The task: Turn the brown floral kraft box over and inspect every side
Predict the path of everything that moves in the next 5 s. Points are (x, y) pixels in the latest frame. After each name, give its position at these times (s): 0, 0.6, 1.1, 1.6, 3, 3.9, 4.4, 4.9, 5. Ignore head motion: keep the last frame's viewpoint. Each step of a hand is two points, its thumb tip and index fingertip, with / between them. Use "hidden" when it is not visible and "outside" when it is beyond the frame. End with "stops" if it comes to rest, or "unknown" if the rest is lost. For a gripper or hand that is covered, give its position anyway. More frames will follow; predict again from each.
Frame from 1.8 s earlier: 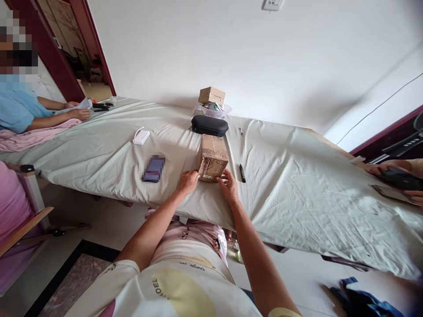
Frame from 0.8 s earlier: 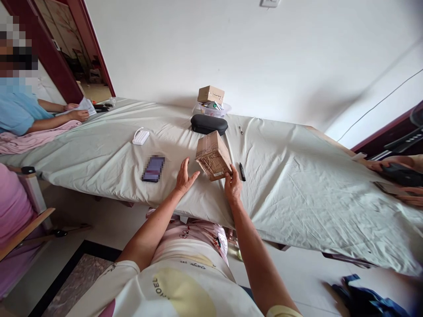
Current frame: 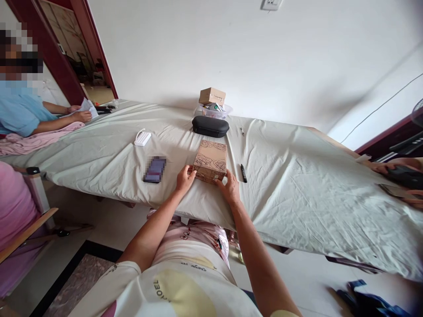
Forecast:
brown floral kraft box: (210, 160) (211, 159) (216, 160) (215, 160) (215, 162) (218, 166) (213, 163) stops
left hand: (193, 171)/(193, 169) (195, 174)/(194, 170) (196, 175)/(197, 173) (194, 173)/(195, 173) (207, 182)/(193, 159) (201, 181)/(194, 160) (195, 170)/(192, 161) stops
right hand: (216, 179)/(222, 170) (224, 175)/(227, 167) (226, 175)/(232, 167) (214, 179)/(224, 167) (222, 174)/(237, 164) (231, 175)/(238, 164) (226, 176)/(235, 164) (231, 176)/(236, 167) (232, 176)/(235, 168)

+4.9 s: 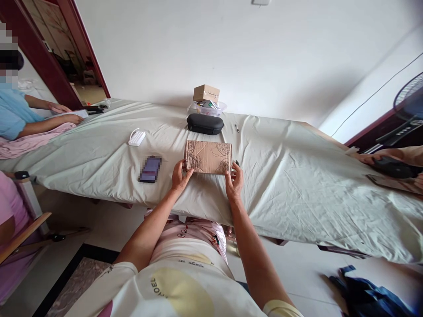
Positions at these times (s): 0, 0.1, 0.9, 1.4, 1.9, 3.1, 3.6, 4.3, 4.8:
right hand: (226, 172)/(231, 163) (228, 172)/(230, 164) (221, 171)/(226, 171) (216, 173)/(222, 173) (223, 171)/(224, 170) (217, 171)/(224, 171) (222, 172)/(225, 171) (212, 173)/(222, 171) (220, 171)/(226, 168)

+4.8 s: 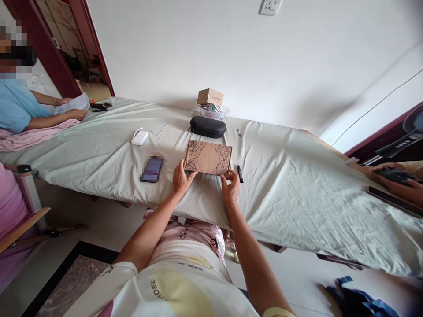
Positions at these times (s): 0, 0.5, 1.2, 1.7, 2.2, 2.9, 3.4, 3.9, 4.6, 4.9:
left hand: (195, 171)/(183, 160) (184, 169)/(185, 168) (189, 174)/(186, 171) (185, 174)/(185, 171) (186, 175)/(185, 174) (198, 176)/(185, 166) (198, 175)/(185, 168) (187, 166)/(183, 163) (187, 173)/(186, 171) (191, 174)/(186, 172)
right hand: (222, 175)/(228, 171) (226, 175)/(228, 172) (219, 180)/(224, 175) (221, 183)/(225, 175) (221, 183)/(223, 181) (208, 177)/(222, 176) (211, 177)/(221, 177) (230, 177)/(231, 175) (218, 181)/(223, 176) (218, 181)/(223, 176)

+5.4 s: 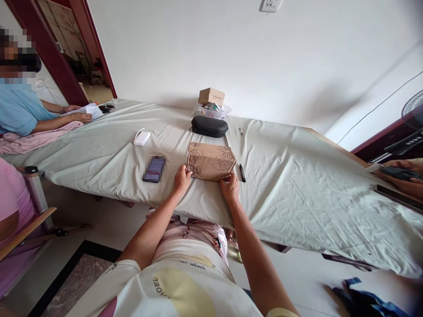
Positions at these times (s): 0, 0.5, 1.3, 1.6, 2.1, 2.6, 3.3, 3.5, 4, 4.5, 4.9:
left hand: (189, 173)/(188, 173) (188, 167)/(186, 161) (199, 174)/(197, 161) (206, 179)/(202, 164) (200, 175)/(202, 165) (193, 170)/(188, 158) (203, 172)/(198, 167) (198, 172)/(195, 164) (203, 176)/(195, 162) (197, 172)/(194, 165) (196, 174)/(195, 175)
right hand: (223, 181)/(225, 174) (223, 176)/(225, 171) (212, 179)/(221, 165) (207, 183)/(211, 167) (228, 174)/(233, 166) (212, 182)/(213, 172) (224, 175)/(223, 171) (226, 176)/(223, 171) (232, 174)/(229, 171) (217, 182)/(214, 184) (214, 177)/(218, 170)

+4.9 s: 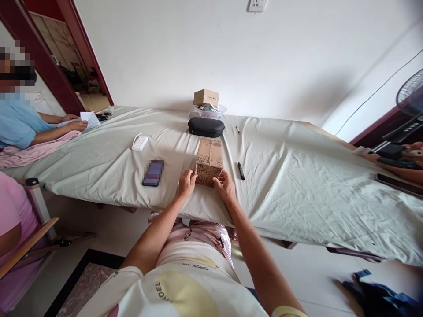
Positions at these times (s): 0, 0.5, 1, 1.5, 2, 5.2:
left hand: (195, 175)/(194, 176) (198, 174)/(196, 168) (200, 176)/(192, 169) (204, 180)/(190, 165) (198, 178)/(186, 164) unknown
right hand: (213, 177)/(217, 170) (223, 175)/(228, 167) (220, 174)/(222, 173) (212, 178)/(220, 178) (213, 179)/(218, 180) (234, 176)/(236, 169)

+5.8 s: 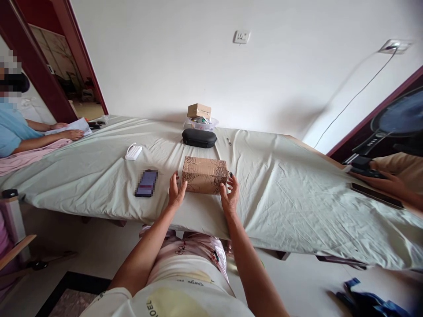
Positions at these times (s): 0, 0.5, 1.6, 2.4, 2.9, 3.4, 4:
left hand: (185, 181)/(178, 172) (199, 185)/(198, 170) (194, 182)/(187, 169) (192, 185)/(188, 174) (189, 180)/(184, 172) (185, 177)/(181, 173) (200, 190)/(192, 174)
right hand: (222, 185)/(231, 176) (206, 184)/(208, 171) (216, 186)/(218, 178) (216, 187)/(218, 182) (219, 186)/(221, 176) (220, 184)/(223, 176) (211, 188)/(210, 178)

